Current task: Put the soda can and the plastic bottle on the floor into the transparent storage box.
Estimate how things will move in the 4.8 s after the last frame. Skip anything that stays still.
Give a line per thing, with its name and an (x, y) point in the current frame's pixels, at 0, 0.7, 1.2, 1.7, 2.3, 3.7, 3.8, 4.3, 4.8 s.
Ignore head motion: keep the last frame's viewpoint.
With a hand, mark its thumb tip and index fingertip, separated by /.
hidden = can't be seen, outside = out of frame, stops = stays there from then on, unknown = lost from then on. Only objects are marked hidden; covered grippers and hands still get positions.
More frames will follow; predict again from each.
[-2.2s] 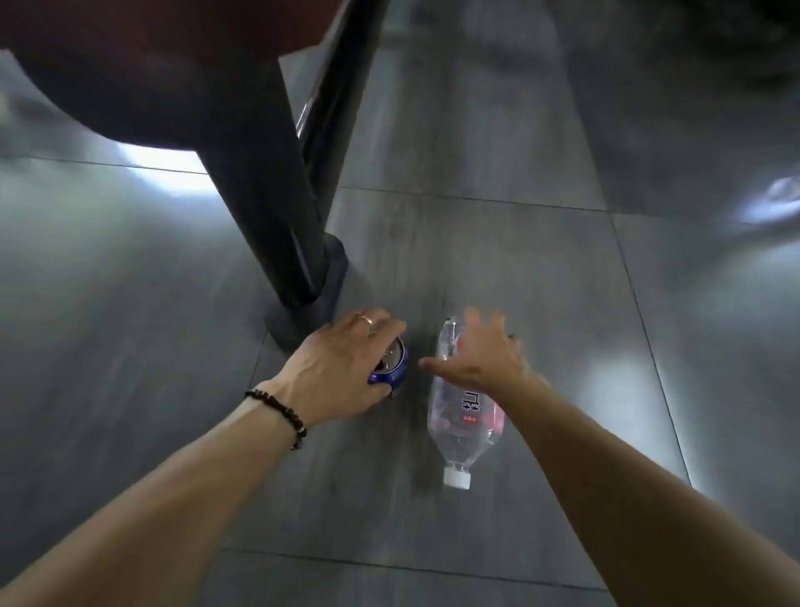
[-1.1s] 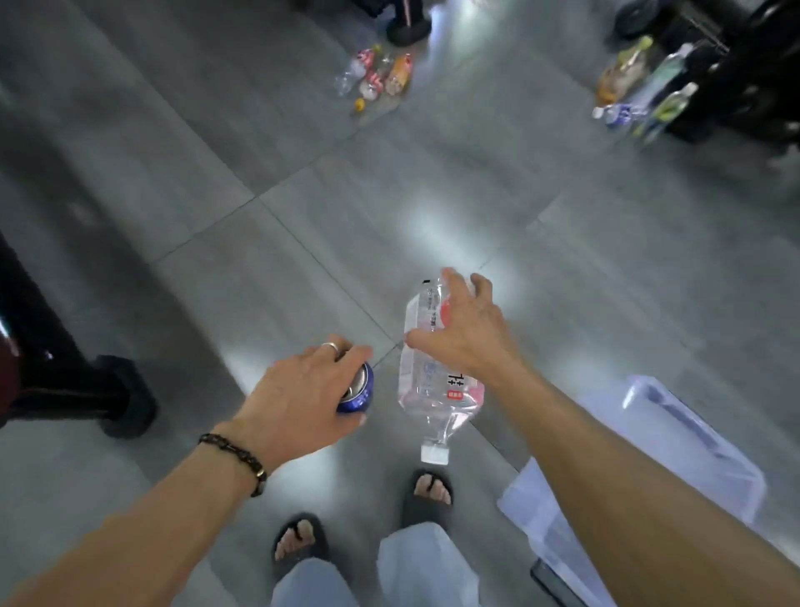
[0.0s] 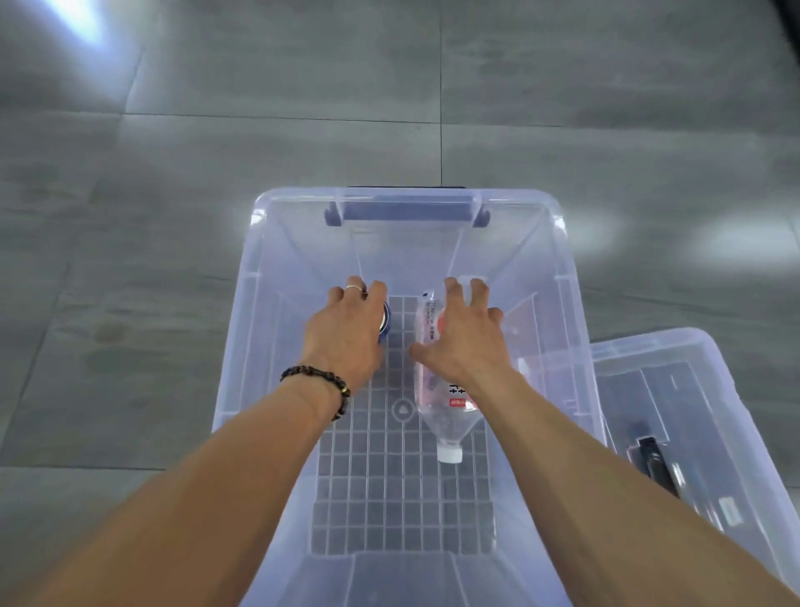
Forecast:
blue soda can: (380, 320) (343, 306) stops
left hand: (375, 341)/(375, 294) (339, 348)/(339, 272) unknown
right hand: (409, 346)/(449, 280) (403, 307)/(436, 224) unknown

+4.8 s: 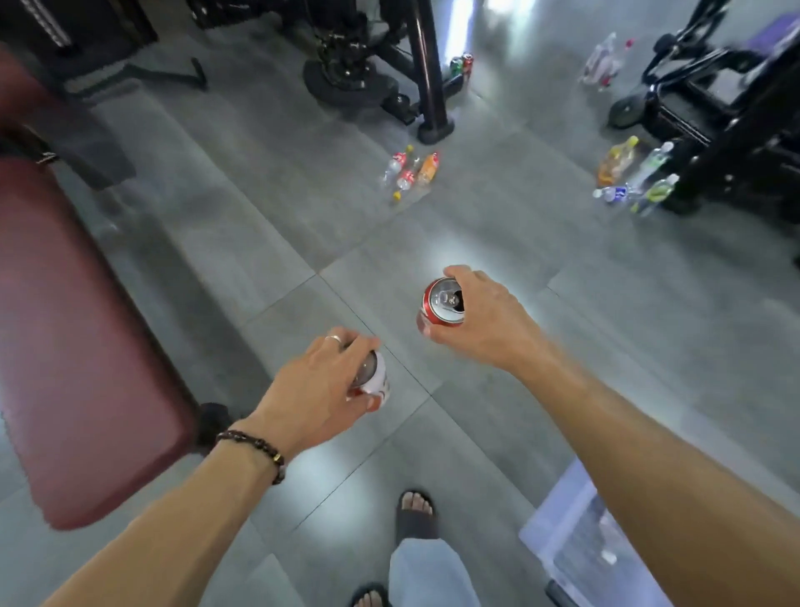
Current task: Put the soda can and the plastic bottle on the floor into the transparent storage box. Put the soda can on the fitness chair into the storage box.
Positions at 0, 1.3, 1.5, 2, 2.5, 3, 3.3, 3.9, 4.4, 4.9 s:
orange and white soda can: (370, 375) (601, 498) (605, 482) stops
red cola can: (442, 304) (621, 499) (618, 485) (624, 489) stops
left hand: (380, 392)/(380, 339) (597, 503)/(604, 489) (601, 490)/(610, 476) (630, 523)/(635, 504) (732, 572)/(717, 531) outside (754, 542)/(680, 436) (507, 154)/(487, 119) (469, 39)/(456, 30) (425, 106)/(418, 101)
right hand: (422, 324)/(443, 273) (610, 507)/(623, 493) (610, 496)/(624, 472) (651, 509)/(663, 487) (799, 538)/outside outside outside/(780, 292) (552, 101)/(549, 50) (502, 18)/(497, 2) (445, 102)/(438, 92)

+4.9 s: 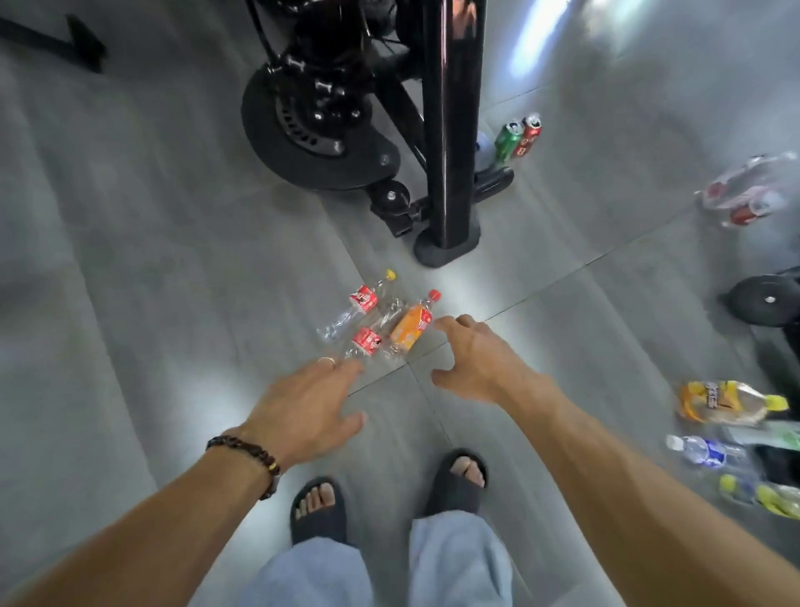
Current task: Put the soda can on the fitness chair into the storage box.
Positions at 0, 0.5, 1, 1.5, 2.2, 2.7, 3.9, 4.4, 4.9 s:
cola bottle with red label and yellow cap: (370, 337) (381, 332) (392, 338) (440, 281) outside hidden outside outside outside
orange-label bottle with red cap: (411, 325) (408, 329) (434, 342) (543, 299) hidden hidden outside outside outside
left hand: (370, 407)/(366, 363) (382, 345)/(378, 319) (393, 350)/(393, 313) (454, 297)/(467, 232) unknown
right hand: (434, 371)/(431, 320) (420, 332)/(408, 305) (448, 342)/(441, 322) (559, 316)/(576, 290) unknown

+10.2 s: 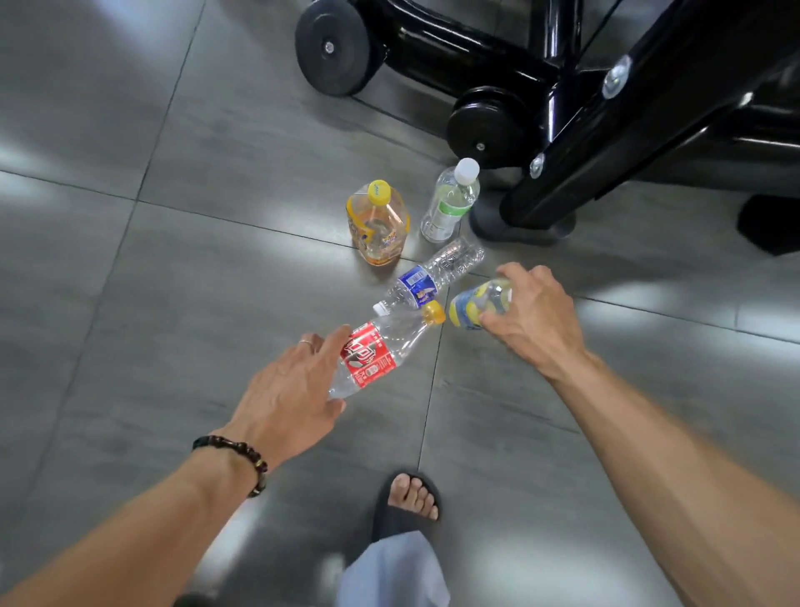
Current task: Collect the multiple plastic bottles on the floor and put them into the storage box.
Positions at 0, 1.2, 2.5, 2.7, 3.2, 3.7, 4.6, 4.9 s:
cola bottle with red label and yellow cap: (368, 354) outside outside stops
white-capped bottle with yellow and blue label: (481, 304) outside outside stops

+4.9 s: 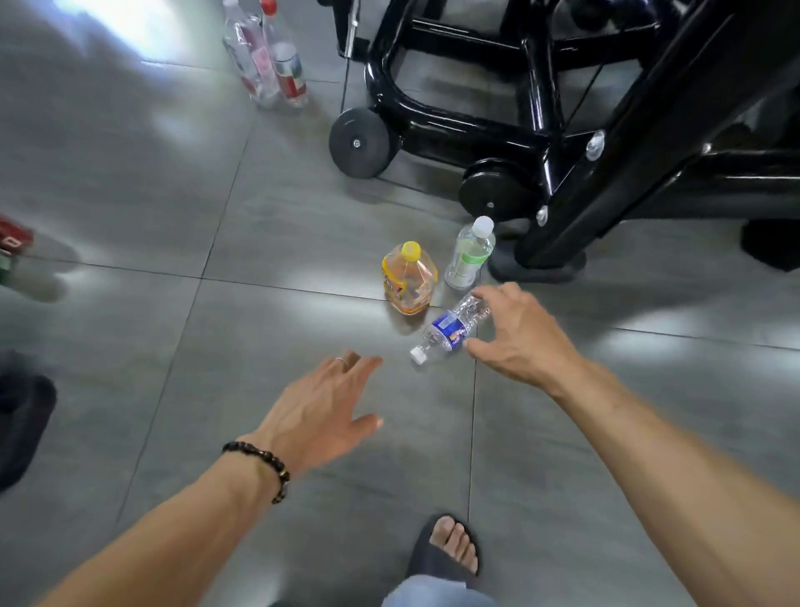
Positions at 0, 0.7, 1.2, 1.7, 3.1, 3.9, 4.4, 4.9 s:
wide orange juice bottle with yellow cap: (409, 279) (409, 279) (413, 279) (423, 329) hidden outside outside outside
clear water bottle with blue label: (451, 329) (458, 330) (483, 313) (583, 331) hidden outside outside outside
left hand: (386, 407)/(383, 348) (407, 309)/(398, 230) (421, 303)/(412, 251) (442, 368)/(448, 285) unknown
right hand: (467, 339)/(473, 295) (465, 340)/(454, 316) (490, 329)/(482, 301) (576, 372)/(593, 318) unknown

